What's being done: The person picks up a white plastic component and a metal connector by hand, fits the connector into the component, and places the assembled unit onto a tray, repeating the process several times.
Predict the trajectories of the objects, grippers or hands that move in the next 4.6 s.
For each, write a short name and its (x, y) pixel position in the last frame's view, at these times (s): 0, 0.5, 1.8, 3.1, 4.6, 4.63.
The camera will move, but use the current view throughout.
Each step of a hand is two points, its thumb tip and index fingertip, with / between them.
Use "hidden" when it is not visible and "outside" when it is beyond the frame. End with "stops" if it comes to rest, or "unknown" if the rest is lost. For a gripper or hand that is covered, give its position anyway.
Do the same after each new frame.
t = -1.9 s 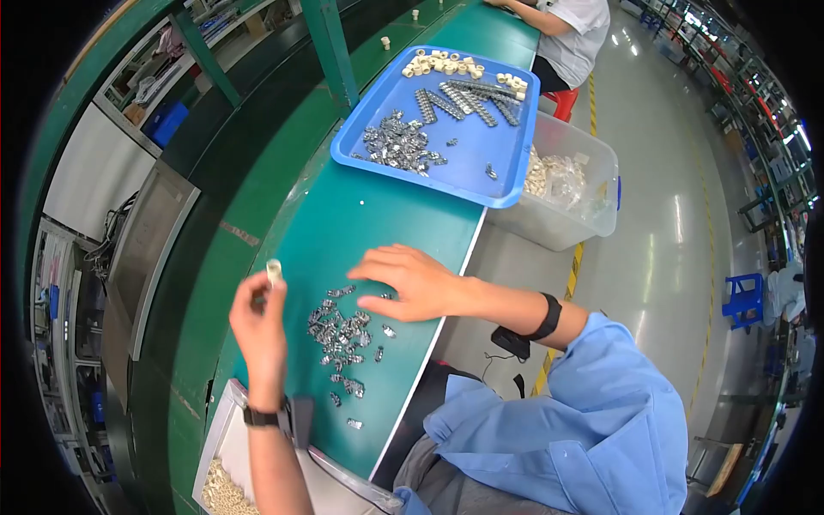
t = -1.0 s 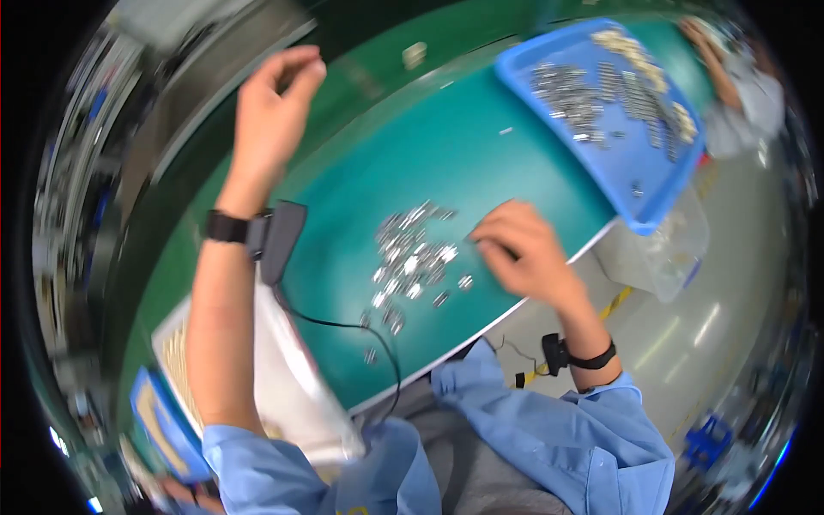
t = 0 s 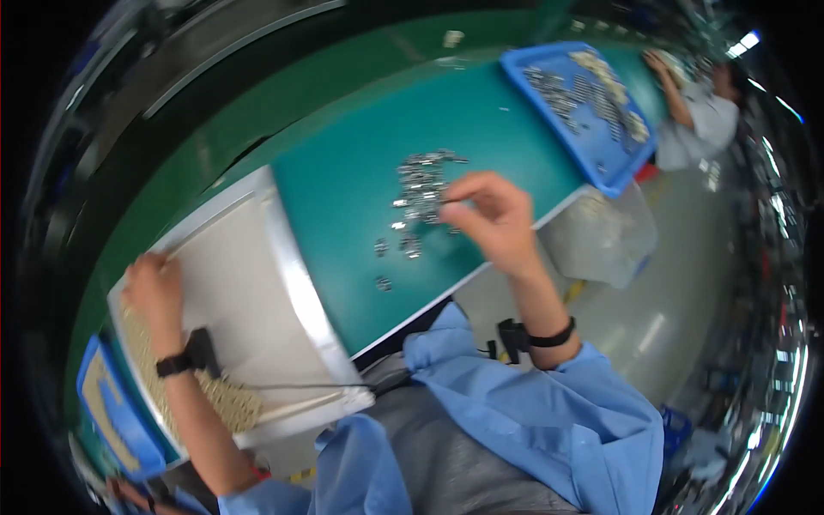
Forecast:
white plastic component: hidden (191, 266) (331, 347) (379, 248) (508, 133) (511, 146)
metal connector: (444, 202) (419, 226) (334, 341) (413, 238) (572, 108) (576, 119)
left hand: (169, 262)/(162, 261) (190, 272)/(190, 272) (352, 337)/(315, 324) (420, 245)/(411, 221) (563, 112)/(570, 95) (566, 122)/(575, 104)
right hand: (447, 214)/(449, 197) (431, 232)/(434, 217) (350, 346)/(350, 334) (560, 162)/(551, 149) (629, 112)/(621, 98) (630, 122)/(623, 106)

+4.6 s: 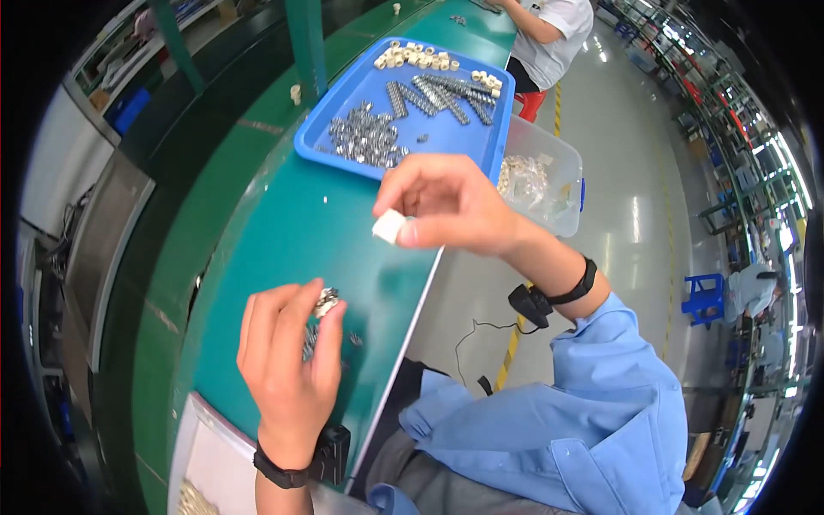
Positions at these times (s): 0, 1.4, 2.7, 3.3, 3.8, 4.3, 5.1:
white plastic component: (326, 305) (312, 344) (278, 127) (278, 127) (278, 127) hidden hidden
white plastic cap: (390, 227) (329, 363) hidden hidden hidden hidden hidden
white plastic component: hidden hidden hidden hidden outside outside (302, 510)
metal connector: hidden hidden hidden (333, 402) (274, 448) (276, 503) (298, 513)
left hand: (323, 305)/(310, 285) (328, 366)/(314, 355) (181, 336)/(187, 321) outside outside outside (307, 513)/(285, 501)
right hand: (398, 225)/(378, 204) (349, 391)/(318, 364) (352, 347)/(353, 337) (334, 398)/(329, 393) (286, 446)/(267, 442) (287, 500)/(276, 498) (307, 514)/(307, 502)

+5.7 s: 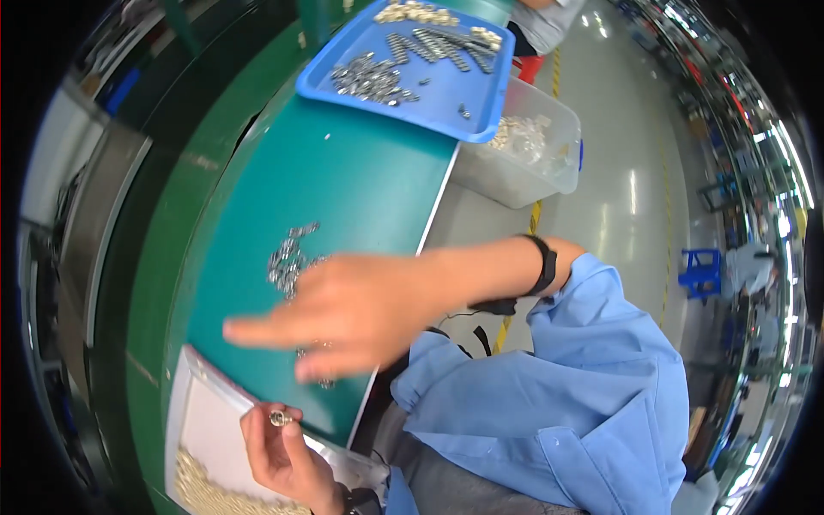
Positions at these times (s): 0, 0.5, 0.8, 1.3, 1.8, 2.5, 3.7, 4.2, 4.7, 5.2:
white plastic component: (279, 417) (268, 305) (278, 279) (326, 360) (311, 490) (331, 480) (249, 80) (290, 44) (300, 50) (300, 50)
metal connector: (279, 417) (294, 395) (304, 381) (323, 353) (315, 467) hidden hidden hidden hidden hidden
white plastic cap: hidden hidden hidden (365, 153) (299, 476) (331, 459) hidden hidden hidden hidden
left hand: (292, 425)/(249, 402) (272, 322)/(253, 308) (281, 299)/(258, 283) (327, 374)/(298, 346) (322, 479)/(295, 469) (339, 469)/(321, 457) (251, 97)/(244, 96) (290, 56)/(280, 59) (300, 117)/(298, 127) (313, 361)/(305, 355)
right hand: (314, 356)/(280, 329) (435, 12)/(435, 8) (426, 10)/(426, 4) (372, 138)/(347, 139) (302, 480)/(284, 464) (333, 473)/(330, 460) (375, 174)/(366, 154) (383, 161)/(375, 148) (442, 35)/(433, 31) (392, 18)/(392, 13)

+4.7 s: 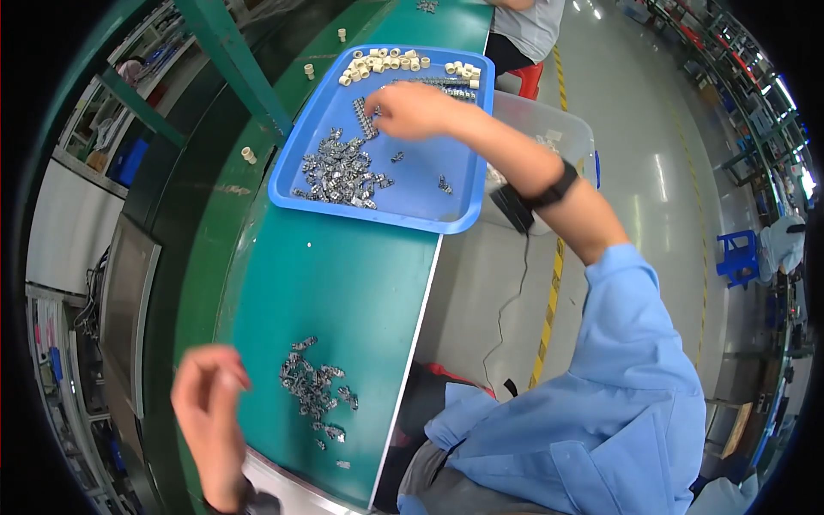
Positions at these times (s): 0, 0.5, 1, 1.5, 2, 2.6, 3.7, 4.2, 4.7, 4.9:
left hand: (228, 367)/(233, 362) (314, 481)/(308, 476) outside outside outside outside outside outside outside outside
right hand: (375, 123)/(368, 115) (335, 93)/(336, 85) (350, 76)/(359, 72) (330, 303)/(335, 305) (342, 420)/(342, 423) (354, 444)/(348, 446) outside outside outside outside

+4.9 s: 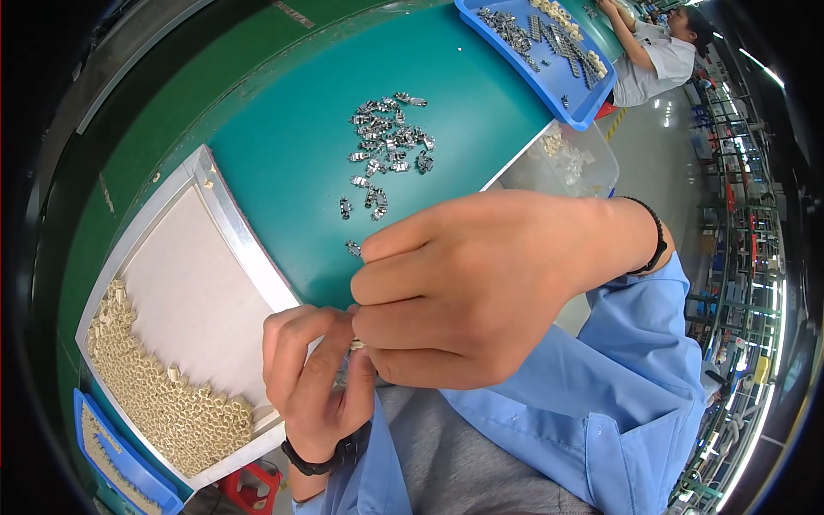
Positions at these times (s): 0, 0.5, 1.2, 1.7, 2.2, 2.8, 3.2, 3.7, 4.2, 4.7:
white plastic component: (357, 344) (356, 363) (351, 358) (353, 360) (345, 326) (370, 321) (360, 319) (319, 157) outside outside
metal connector: (356, 338) (370, 356) (376, 341) (363, 330) (353, 321) (366, 311) hidden hidden hidden hidden
white plastic cap: hidden hidden hidden hidden (408, 281) (385, 307) (364, 307) hidden hidden hidden
left hand: (358, 349)/(353, 318) (360, 361)/(349, 330) (371, 351)/(356, 316) (381, 340)/(369, 311) (362, 325)/(345, 298) (357, 327)/(348, 294) (349, 318)/(342, 290) (394, 139)/(383, 117) outside outside
right hand: (399, 340)/(423, 321) (393, 360)/(389, 335) (420, 327)/(446, 317) (420, 312)/(435, 309) (423, 305)/(385, 281) (400, 321)/(373, 291) (383, 319)/(363, 292) (464, 148)/(442, 74) (466, 105)/(464, 80) (474, 92)/(475, 87)

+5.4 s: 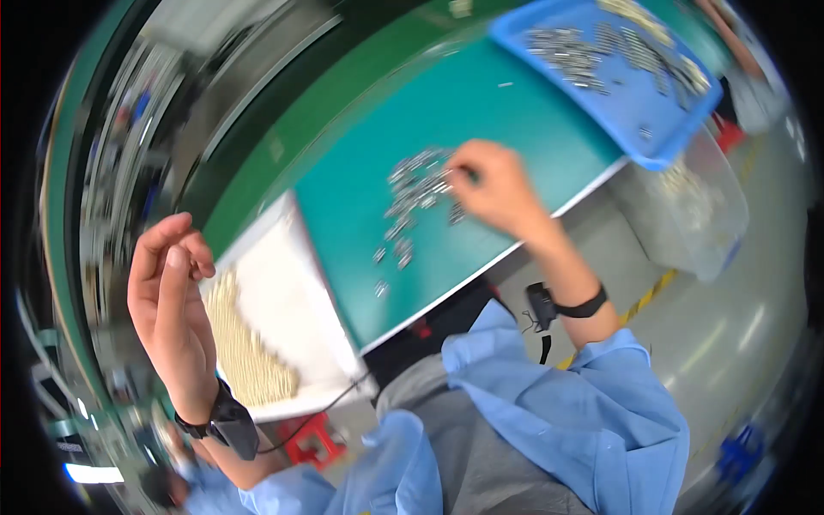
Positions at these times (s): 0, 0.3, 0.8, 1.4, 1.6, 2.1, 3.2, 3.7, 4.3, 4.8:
white plastic component: hidden hidden (248, 376) (266, 371) (286, 372) (298, 369) (301, 355) (283, 168) (352, 72) (311, 124)
metal connector: hidden hidden (417, 219) (419, 199) (317, 287) (274, 359) (288, 354) (288, 164) hidden hidden
left hand: (186, 243)/(195, 216) (235, 404)/(230, 401) (250, 379)/(242, 375) (261, 373)/(256, 360) (275, 375)/(276, 359) (278, 372)/(288, 356) (286, 361)/(290, 341) (288, 171)/(286, 161) (353, 76)/(341, 69) (211, 372)/(209, 365)
right hand: (448, 182)/(448, 177) (418, 216)/(408, 207) (418, 210)/(412, 204) (418, 195)/(418, 190) (325, 290)/(318, 277) (286, 364)/(273, 355) (292, 355)/(280, 349) (424, 205)/(420, 182) (452, 173)/(446, 168) (427, 223)/(415, 212)

